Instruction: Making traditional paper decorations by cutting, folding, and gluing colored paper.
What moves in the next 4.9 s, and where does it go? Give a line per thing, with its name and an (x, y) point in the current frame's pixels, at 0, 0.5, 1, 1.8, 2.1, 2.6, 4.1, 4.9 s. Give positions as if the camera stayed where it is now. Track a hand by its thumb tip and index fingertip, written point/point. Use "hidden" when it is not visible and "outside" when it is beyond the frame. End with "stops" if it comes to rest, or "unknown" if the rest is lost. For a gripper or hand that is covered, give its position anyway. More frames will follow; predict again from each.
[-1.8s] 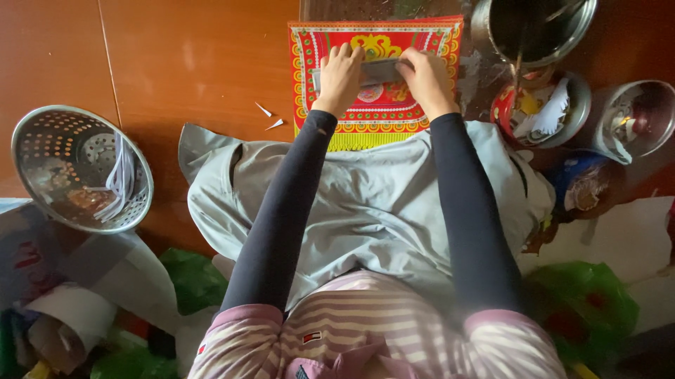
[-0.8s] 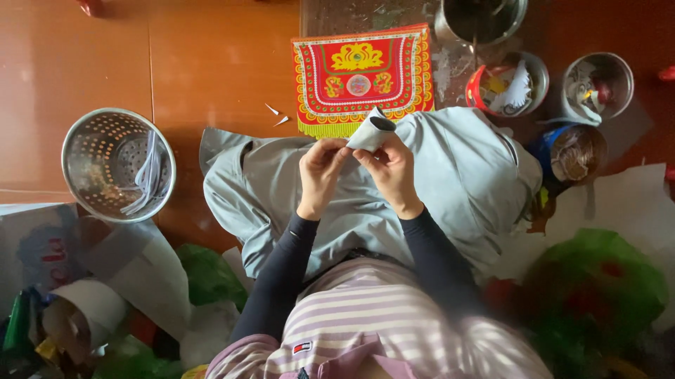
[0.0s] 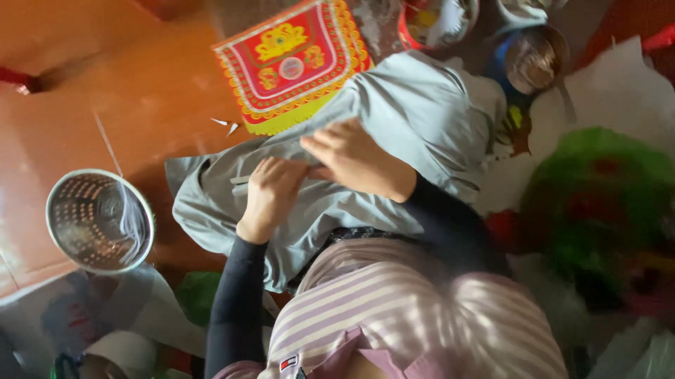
folded grey paper: (301, 172) (307, 198) (318, 198) (287, 179) (220, 168) (270, 159) (269, 100) (208, 83)
yellow-handled scissors: hidden hidden hidden hidden hidden hidden (336, 78) (322, 143)
left hand: (302, 174)/(304, 167) (275, 203)/(277, 204) (316, 212)/(317, 207) (254, 134)/(272, 140) (138, 133)/(157, 128) (229, 120)/(235, 118) (230, 100)/(216, 88) (211, 99)/(214, 91)
right hand: (309, 169)/(306, 136) (339, 202)/(348, 197) (336, 206)/(343, 197) (321, 198)/(330, 200) (443, 159)/(440, 156) (554, 100)/(545, 92) (327, 99)/(334, 56) (313, 158)/(318, 145)

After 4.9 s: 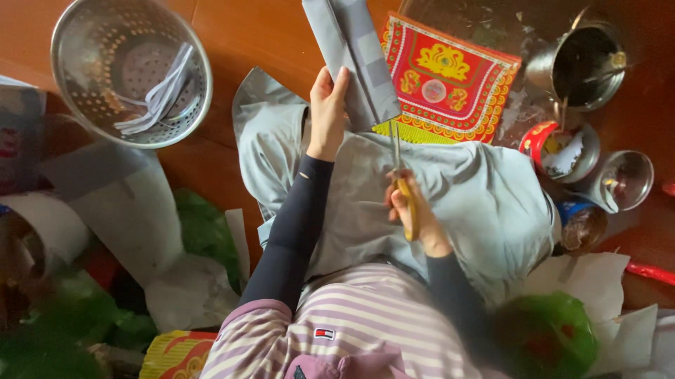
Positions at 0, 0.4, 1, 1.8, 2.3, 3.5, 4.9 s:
folded grey paper: (353, 55) (363, 63) (366, 66) (392, 84) (389, 81) (396, 90) (394, 108)
yellow-handled scissors: (402, 181) (388, 164) (386, 167) (391, 164) (394, 159) (403, 159) (412, 123)
left hand: (344, 69)/(350, 63) (352, 73)/(357, 66) (359, 77)/(364, 70) (382, 96)/(386, 92) (378, 93)/(384, 88) (391, 108)/(396, 102) (391, 123)/(396, 123)
right hand: (392, 190)/(391, 176) (376, 179)/(377, 160) (372, 174)/(374, 169) (375, 163)/(382, 164) (387, 172)/(388, 144) (408, 167)/(388, 147) (401, 120)/(405, 111)

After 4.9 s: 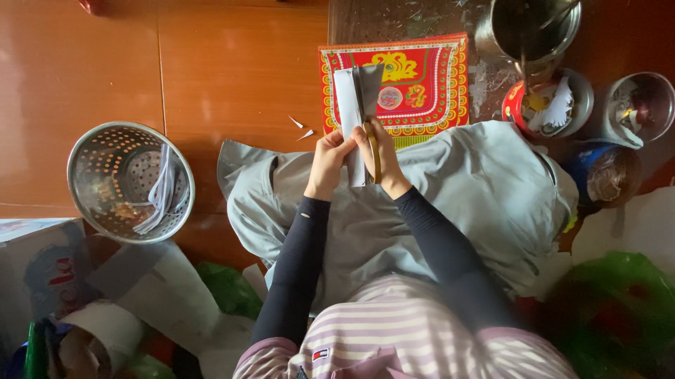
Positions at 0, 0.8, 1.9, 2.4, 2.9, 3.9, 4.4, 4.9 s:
folded grey paper: (351, 121) (299, 105) (281, 132) (280, 120) (278, 101) (312, 91) (330, 92) (304, 102)
yellow-handled scissors: (367, 128) (371, 132) (345, 146) (349, 142) (350, 143) (366, 155) (369, 155) (357, 152)
left hand: (354, 135)/(359, 133) (308, 111)/(308, 107) (322, 115)/(324, 117) (329, 117)/(335, 123) (333, 116)/(335, 117) (342, 137)/(343, 140) (354, 148)/(351, 152) (308, 112)/(312, 113)
right hand: (354, 130)/(359, 121) (346, 145)/(356, 114) (336, 156)/(334, 152) (340, 153)/(337, 143) (342, 158)/(338, 149) (363, 167)/(360, 153) (369, 165)/(365, 156) (351, 172)/(346, 165)

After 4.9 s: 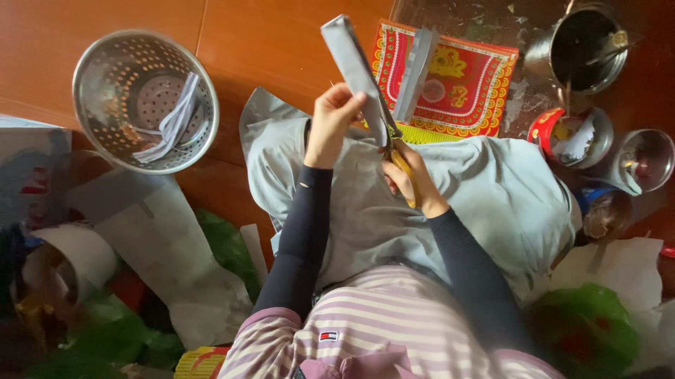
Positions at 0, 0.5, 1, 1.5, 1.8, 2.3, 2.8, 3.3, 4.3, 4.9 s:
folded grey paper: (355, 80) (364, 85) (369, 83) (376, 88) (383, 95) (392, 106) (391, 114) (392, 114) (388, 130) (393, 134)
yellow-handled scissors: (393, 145) (394, 144) (399, 140) (400, 145) (402, 147) (405, 147) (411, 146) (402, 152) stops
wavy grey paper scrap: hidden hidden hidden hidden hidden (414, 115) (417, 124) (417, 124) (421, 138) (422, 138)
left hand: (356, 91)/(359, 93) (376, 100)/(381, 97) (381, 102)/(385, 98) (384, 108)/(387, 110) (388, 116)/(389, 118) (394, 131)/(390, 135) (391, 116)/(387, 116) (393, 110)/(396, 112) (391, 125)/(390, 129) (396, 132)/(396, 135)
right hand: (383, 164)/(378, 156) (380, 149)/(376, 144) (381, 155)/(378, 147) (389, 158)/(393, 160) (391, 159)/(388, 154) (395, 154)/(394, 150) (397, 152)/(392, 143) (387, 148)/(380, 147) (400, 166)/(396, 160) (397, 160)/(395, 159)

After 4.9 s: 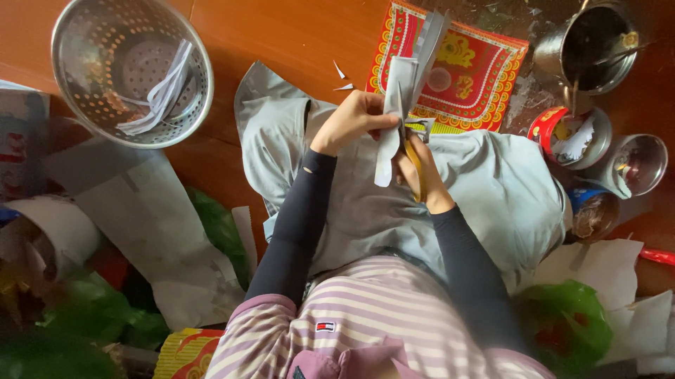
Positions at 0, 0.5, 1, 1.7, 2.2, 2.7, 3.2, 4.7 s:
folded grey paper: (392, 120) (395, 118) (391, 121) (388, 123) (387, 127) (382, 133) (376, 140) (370, 130)
yellow-handled scissors: (405, 142) (404, 145) (401, 143) (395, 142) (401, 137) (404, 131) (406, 132) (419, 140)
left hand: (396, 118)/(395, 121) (386, 91)/(386, 85) (388, 91)/(386, 93) (387, 81)/(388, 83) (393, 84)/(385, 94) (394, 89)/(384, 97) (397, 100)/(389, 108) (398, 116)/(391, 118)
right hand: (395, 147)/(393, 146) (389, 142)/(384, 139) (379, 138)/(375, 139) (399, 125)/(379, 145) (390, 143)/(393, 121) (393, 138)/(391, 132) (395, 134)/(397, 132) (419, 151)/(417, 142)

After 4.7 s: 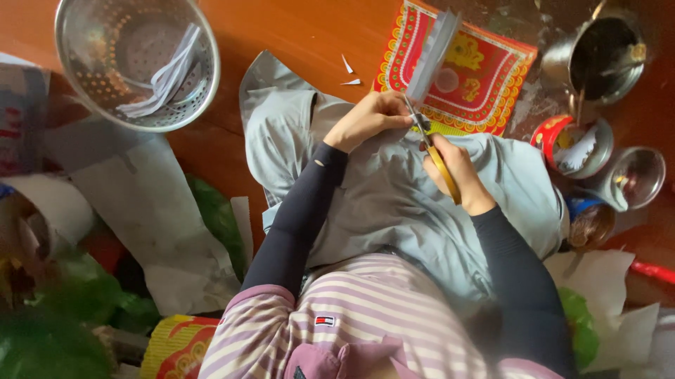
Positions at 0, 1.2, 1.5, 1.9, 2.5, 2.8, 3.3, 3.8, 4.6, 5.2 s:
folded grey paper: (382, 132) (162, 162) (170, 146) (305, 109) (341, 78) (345, 81) (361, 97) (367, 100) (238, 124) (202, 148)
yellow-handled scissors: (429, 145) (419, 140) (419, 140) (391, 141) (433, 122) (384, 147) (392, 144) (389, 152) (302, 163) (260, 188)
wavy grey paper scrap: hidden (168, 130) (191, 127) (191, 127) (191, 127) (191, 127) (191, 127) (191, 127) (191, 127) hidden
left hand: (411, 120)/(404, 122) (154, 115)/(154, 117) (160, 102)/(162, 105) (268, 60)/(278, 58) (350, 89)/(354, 83) (356, 87)/(359, 81) (376, 106)/(380, 102) (375, 113)/(379, 108) (264, 141)/(267, 133) (155, 158)/(152, 152)
right hand: (428, 156)/(427, 148) (408, 147)/(405, 142) (409, 145)/(407, 140) (392, 161)/(378, 131) (406, 134)/(418, 118) (374, 157)/(378, 135) (380, 146)/(382, 139) (378, 164)/(375, 146) (297, 157)/(291, 163) (261, 197)/(248, 183)

